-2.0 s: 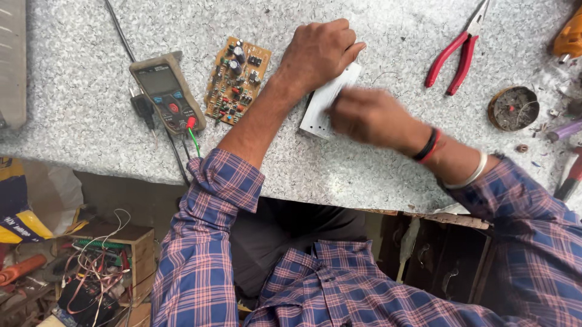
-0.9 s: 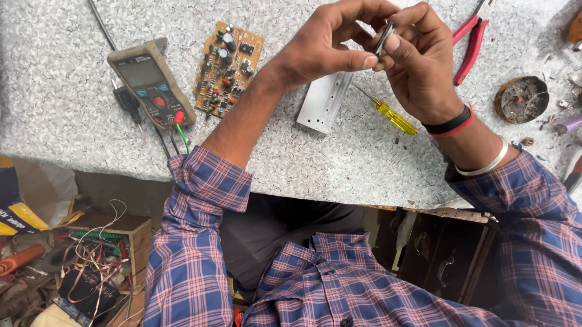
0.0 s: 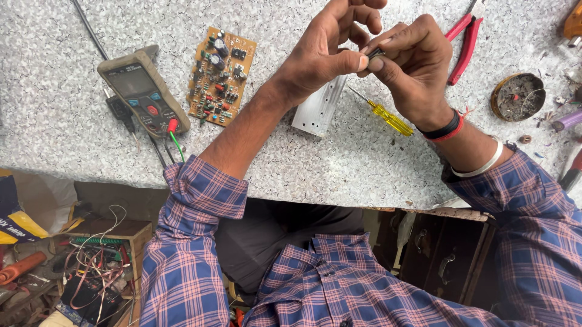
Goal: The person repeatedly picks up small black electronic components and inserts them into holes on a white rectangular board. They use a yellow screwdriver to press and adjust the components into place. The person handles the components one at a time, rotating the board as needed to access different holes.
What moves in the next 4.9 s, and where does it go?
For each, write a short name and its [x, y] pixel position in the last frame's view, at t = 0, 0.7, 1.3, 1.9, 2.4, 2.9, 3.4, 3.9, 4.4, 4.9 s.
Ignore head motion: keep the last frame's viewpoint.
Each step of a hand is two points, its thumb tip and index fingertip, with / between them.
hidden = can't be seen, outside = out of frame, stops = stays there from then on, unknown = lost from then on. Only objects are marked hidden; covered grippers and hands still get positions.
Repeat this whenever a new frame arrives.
small black electronic chip: [374, 55] [358, 72] [373, 64] [356, 44] hidden hidden hidden hidden hidden hidden
left hand: [362, 66]/[377, 7] [358, 57]/[367, 16] [347, 11]/[351, 5] [348, 24]/outside [358, 37]/[329, 37] [351, 44]/[324, 45] [342, 39]/[322, 46] stops
right hand: [377, 61]/[391, 47] [366, 74]/[377, 58] [385, 59]/[383, 48] [359, 54]/[363, 40] [326, 102]/[329, 91] [324, 97]/[326, 85] [324, 94]/[326, 88] [326, 94]/[328, 82] [326, 98]/[332, 93] [328, 97]/[331, 90]

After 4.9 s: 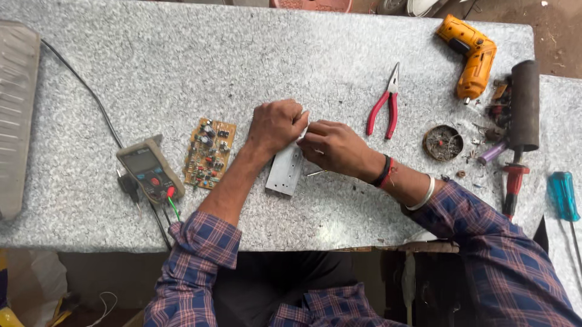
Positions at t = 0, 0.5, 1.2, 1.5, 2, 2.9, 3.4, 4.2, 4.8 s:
right hand: [303, 162]/[305, 156] [306, 163]/[304, 156] [304, 166]/[304, 160] [303, 166]/[299, 160] [298, 167]/[298, 160] [293, 168]/[292, 161] [292, 167]/[293, 161] [299, 173]/[302, 168] [296, 175]/[298, 169]

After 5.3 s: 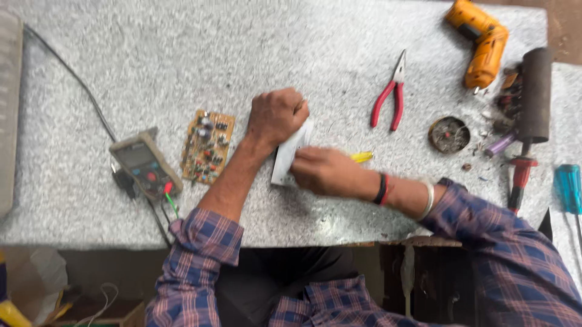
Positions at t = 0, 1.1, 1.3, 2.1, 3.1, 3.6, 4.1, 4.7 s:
left hand: [307, 102]/[295, 110] [304, 103]/[291, 113] [304, 103]/[292, 113] [305, 100]/[295, 109] [308, 99]/[295, 109] [312, 95]/[293, 104] [308, 90]/[296, 93] [316, 108]/[305, 84]
right hand: [298, 166]/[299, 160] [295, 171]/[295, 164] [298, 162]/[298, 157] [298, 156]/[300, 151] [300, 161]/[301, 155] [326, 104]/[331, 105] [335, 92]/[337, 98] [331, 91]/[324, 89]

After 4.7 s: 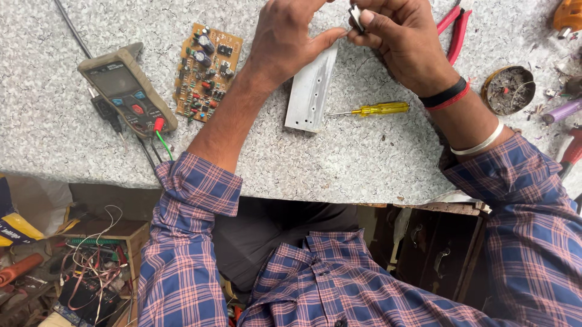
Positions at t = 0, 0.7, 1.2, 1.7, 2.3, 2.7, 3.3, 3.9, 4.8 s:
small black electronic chip: [356, 18] [358, 35] outside outside [318, 20] [343, 10] [351, 12] [350, 19] [350, 23]
yellow screwdriver: [374, 110] [374, 110] [348, 109] [358, 66] hidden hidden [384, 49] stops
left hand: [343, 35]/[334, 0] [352, 41]/[352, 24] outside outside [320, 38]/[320, 1] [338, 29]/outside [342, 30]/outside [342, 40]/outside [344, 42]/[360, 3]
right hand: [366, 14]/[358, 9] [357, 21]/[347, 17] [344, 132]/[342, 96] [337, 67]/[340, 59] [344, 33]/[340, 14] [369, 22]/[368, 5] [363, 33]/[363, 23] [369, 32]/[365, 23] [369, 30]/[370, 26]

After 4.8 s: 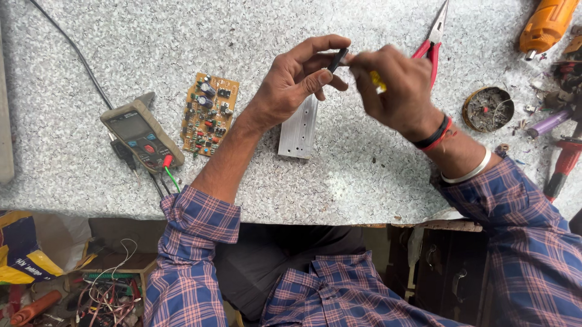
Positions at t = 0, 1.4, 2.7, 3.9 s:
small black electronic chip: [336, 61] [332, 61] [328, 89] hidden
yellow screwdriver: [375, 79] [374, 77] hidden [363, 115]
left hand: [331, 77]/[344, 43] [331, 82]/[337, 46] [324, 106]/[333, 77] [337, 13]/[341, 3]
right hand: [354, 65]/[355, 62] [351, 67]/[353, 63] [332, 91]/[342, 81] [353, 45]/[355, 37]

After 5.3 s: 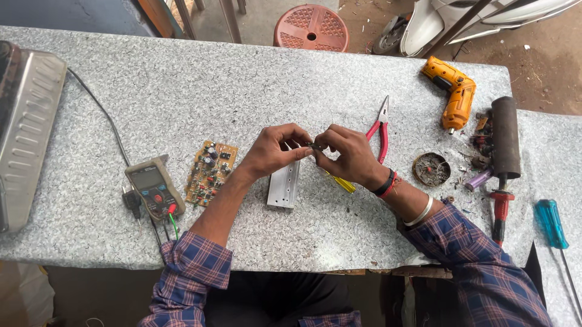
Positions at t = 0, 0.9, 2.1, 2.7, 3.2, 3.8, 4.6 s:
left hand: [310, 154]/[309, 143] [305, 150]/[305, 144] [303, 151]/[300, 151] [305, 150]/[302, 142] [305, 152]/[301, 144] [311, 154]/[303, 151] [308, 151]/[302, 153]
right hand: [315, 153]/[319, 145] [310, 151]/[314, 141] [309, 150]/[312, 141] [312, 146]/[310, 138] [311, 148]/[310, 141] [316, 146]/[314, 132] [314, 152]/[310, 147]

